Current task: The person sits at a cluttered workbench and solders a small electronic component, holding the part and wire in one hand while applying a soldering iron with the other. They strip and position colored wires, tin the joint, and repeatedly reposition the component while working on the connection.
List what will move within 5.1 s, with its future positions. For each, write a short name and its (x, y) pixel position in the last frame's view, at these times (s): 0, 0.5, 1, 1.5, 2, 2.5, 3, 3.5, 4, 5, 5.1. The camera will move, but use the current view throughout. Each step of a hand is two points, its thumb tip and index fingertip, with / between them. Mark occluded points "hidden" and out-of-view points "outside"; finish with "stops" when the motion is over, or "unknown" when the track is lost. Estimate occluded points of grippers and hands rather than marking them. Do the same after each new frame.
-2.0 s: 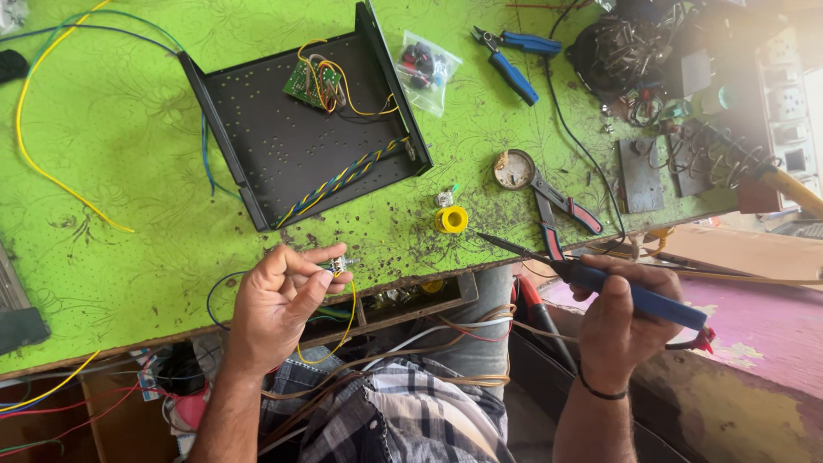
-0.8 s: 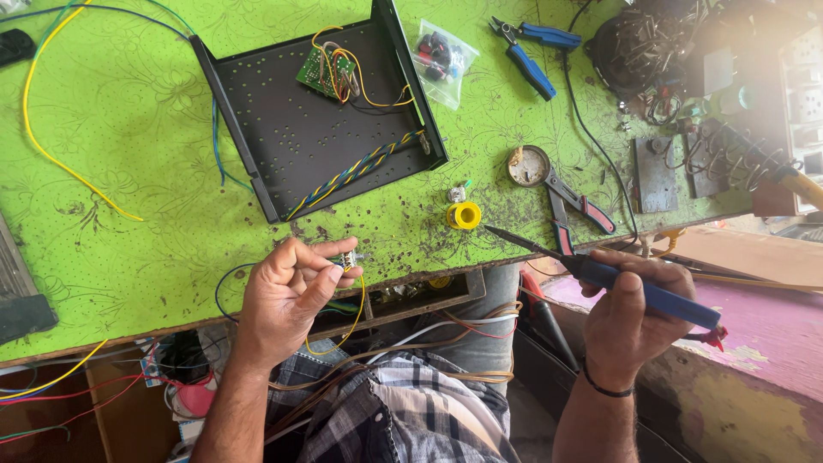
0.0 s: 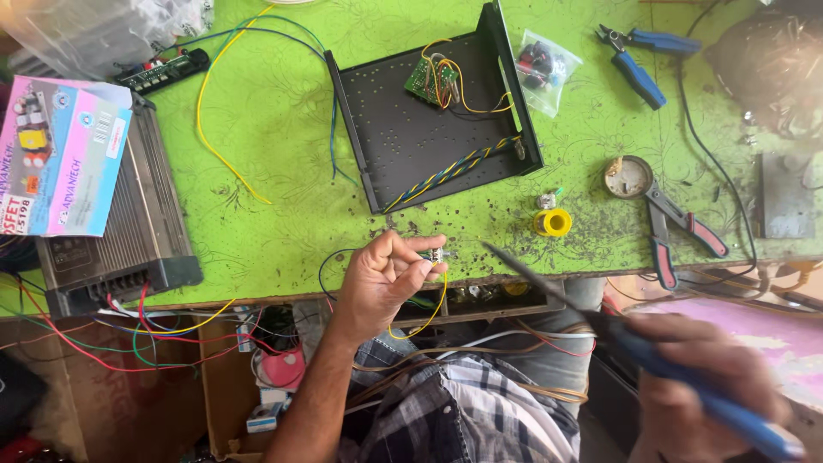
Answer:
blue-handled soldering iron: (643, 354) (574, 347) (565, 342) (569, 349) (581, 349) (531, 258) (569, 249) (601, 255) (592, 239) (564, 230) (561, 234)
small potentiometer with colored leads: (436, 255) (433, 259) (434, 258) (434, 258) (433, 260) (458, 305) (488, 296) (509, 301) (508, 275) (489, 256) (484, 259)
left hand: (423, 267)/(419, 265) (421, 269)/(415, 268) (422, 270)/(416, 269) (421, 269)/(416, 268) (421, 270)/(415, 269) (446, 319)/(437, 311) (367, 296)/(362, 281) (348, 315)/(368, 300) (226, 333)/(255, 322) (334, 332)/(333, 327) (287, 336)/(296, 329)
right hand: (665, 381)/(678, 347) (573, 360)/(587, 335) (565, 353)/(576, 331) (573, 363)/(586, 338) (591, 370)/(602, 338) (471, 317)/(474, 298) (496, 305)/(504, 292) (510, 308)/(524, 297) (515, 277)/(520, 267) (498, 272)/(499, 257) (497, 272)/(497, 258)

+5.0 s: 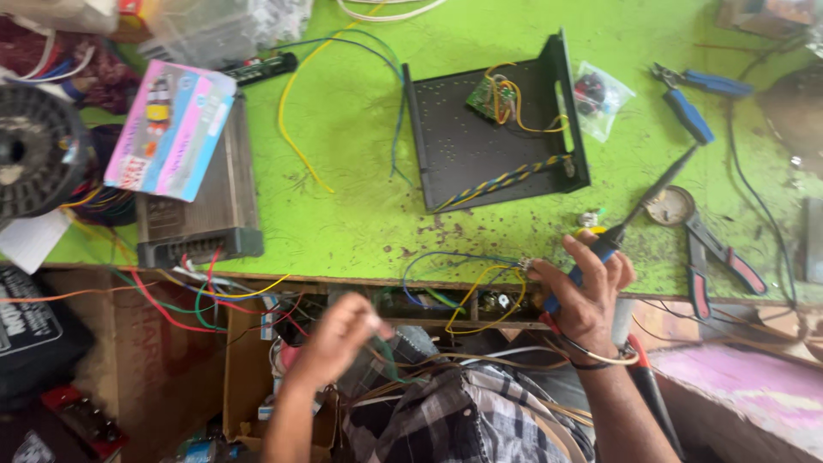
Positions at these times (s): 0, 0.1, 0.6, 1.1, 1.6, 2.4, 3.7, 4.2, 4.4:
blue-handled soldering iron: (602, 248) (598, 251) (600, 249) (598, 249) (595, 251) (598, 252) (590, 277) (573, 290) (647, 318)
small potentiometer with colored leads: (526, 265) (522, 267) (524, 267) (523, 265) (523, 268) (523, 269) (493, 324) (499, 321) (490, 316)
left hand: (370, 319)/(370, 315) (330, 315)/(339, 310) (307, 298)/(310, 271) (382, 311)/(368, 304) (230, 368)/(254, 342) (360, 277)/(347, 272) (481, 322)/(478, 324) (492, 340)/(488, 334) (483, 330)/(480, 329)
right hand: (533, 281)/(535, 267) (532, 281)/(534, 267) (532, 281)/(533, 269) (529, 281)/(533, 268) (530, 284)/(532, 269) (530, 285)/(532, 270) (500, 329)/(519, 308) (505, 337)/(511, 325) (600, 358)/(616, 345)

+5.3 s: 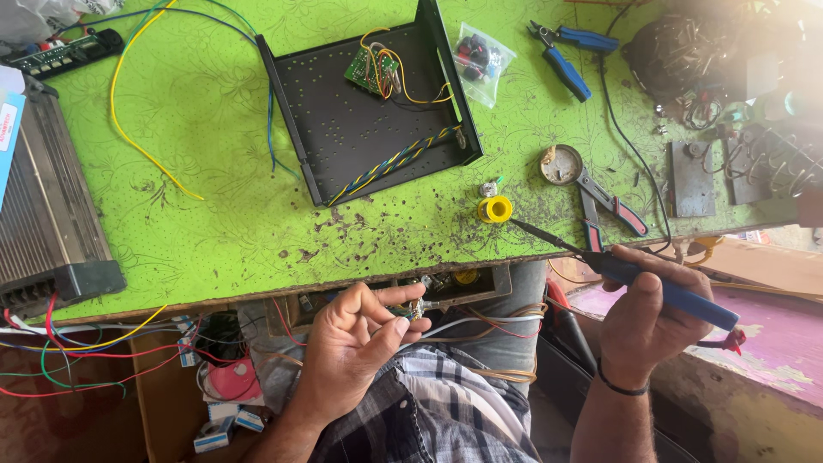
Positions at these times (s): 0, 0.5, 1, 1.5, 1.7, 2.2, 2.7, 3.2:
blue-handled soldering iron: (633, 274) (632, 276) (631, 273) (645, 287) (641, 330) (574, 387) (563, 388) (561, 389)
right hand: (653, 280)/(648, 270) (653, 279)/(645, 268) (651, 277)/(647, 268) (669, 306)/(668, 286) (679, 350)/(672, 318) (599, 434)/(626, 396) (580, 424)/(606, 397) (579, 434)/(610, 400)

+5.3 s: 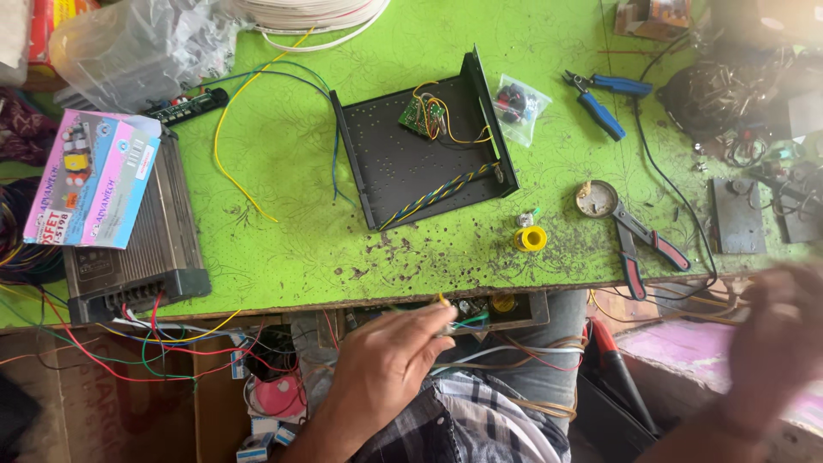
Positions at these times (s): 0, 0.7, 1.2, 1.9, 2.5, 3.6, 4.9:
small potentiometer with colored leads: (446, 327) (405, 249) (416, 270) (353, 204) (342, 267) hidden (573, 82)
left hand: (452, 345)/(451, 306) (409, 277)/(413, 257) (402, 299)/(416, 281) (319, 236)/(334, 206) (306, 317)/(325, 274) (322, 248)/(314, 222) (246, 100)/(247, 92)
right hand: (753, 307)/(771, 286) (534, 369)/(521, 345) (448, 294)/(445, 271) (439, 330)/(425, 326) (416, 363)/(413, 353) (614, 209)/(602, 224) (502, 262)/(502, 252)

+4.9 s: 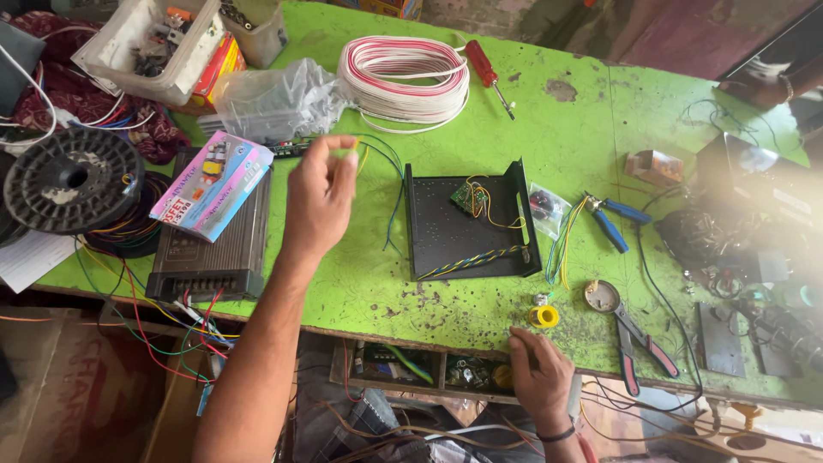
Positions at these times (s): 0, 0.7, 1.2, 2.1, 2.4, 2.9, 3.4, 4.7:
length of yellow wire: (364, 157) (316, 198) (308, 200) (281, 249) (287, 253) (279, 248) (286, 271) (351, 268)
pair of blue and green wires: (399, 165) (399, 165) (399, 165) (399, 165) (399, 165) (399, 165) (386, 241) (373, 272)
left hand: (353, 159)/(353, 154) (374, 253)/(358, 250) (353, 237)/(344, 241) (378, 286)/(356, 282) (380, 286)/(362, 286) (373, 261)/(365, 269) (345, 311)/(346, 293) (420, 313)/(422, 299)
right hand: (512, 338)/(513, 329) (511, 340)/(511, 331) (509, 338)/(511, 330) (500, 341)/(501, 332) (409, 358)/(414, 342) (383, 342)/(370, 321) (379, 318)/(374, 309) (396, 342)/(393, 343)

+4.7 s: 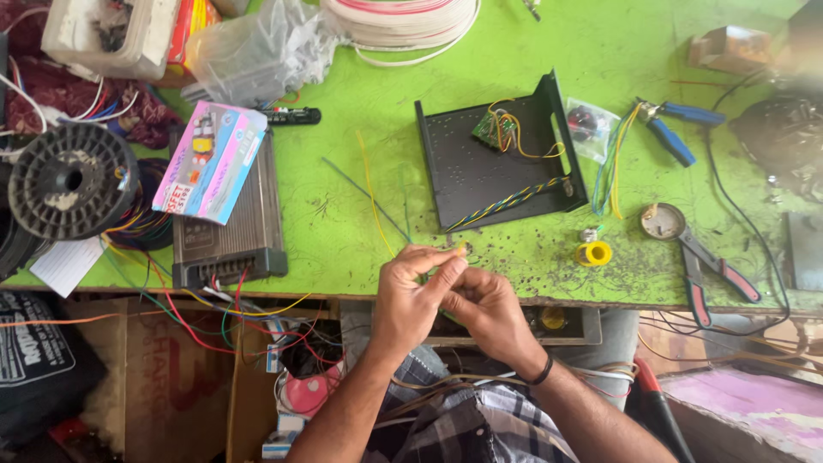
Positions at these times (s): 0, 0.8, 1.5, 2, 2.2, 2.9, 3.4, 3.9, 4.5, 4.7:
wire stripper with red and black handles: (700, 260) (700, 260) (700, 260) (700, 260) (699, 267) (729, 268) (522, 324) (521, 331) (529, 307) (536, 305)
length of yellow wire: (379, 225) (381, 237) (388, 247) (358, 250) (373, 247) (394, 248) (401, 255) (400, 255) (416, 257) (416, 261)
pair of blue and green wires: (401, 233) (447, 251) (481, 246) (492, 246) (484, 247) (491, 244) (481, 235) (480, 237) (509, 250) (516, 257)
left hand: (462, 264)/(462, 248) (469, 279)/(468, 274) (469, 272)/(462, 268) (467, 272)/(457, 269) (492, 269)/(484, 269) (504, 274)/(502, 271) (500, 307)/(500, 302) (500, 313)/(497, 309) (500, 318)/(497, 321) (504, 323)/(500, 312)
right hand: (439, 295)/(437, 296) (480, 270)/(479, 261) (487, 268)/(483, 255) (671, 266)/(726, 239) (680, 278)/(725, 251) (682, 288)/(662, 301) (512, 332)/(515, 293) (514, 341)/(515, 315) (511, 325)/(502, 316) (508, 319)/(505, 318)

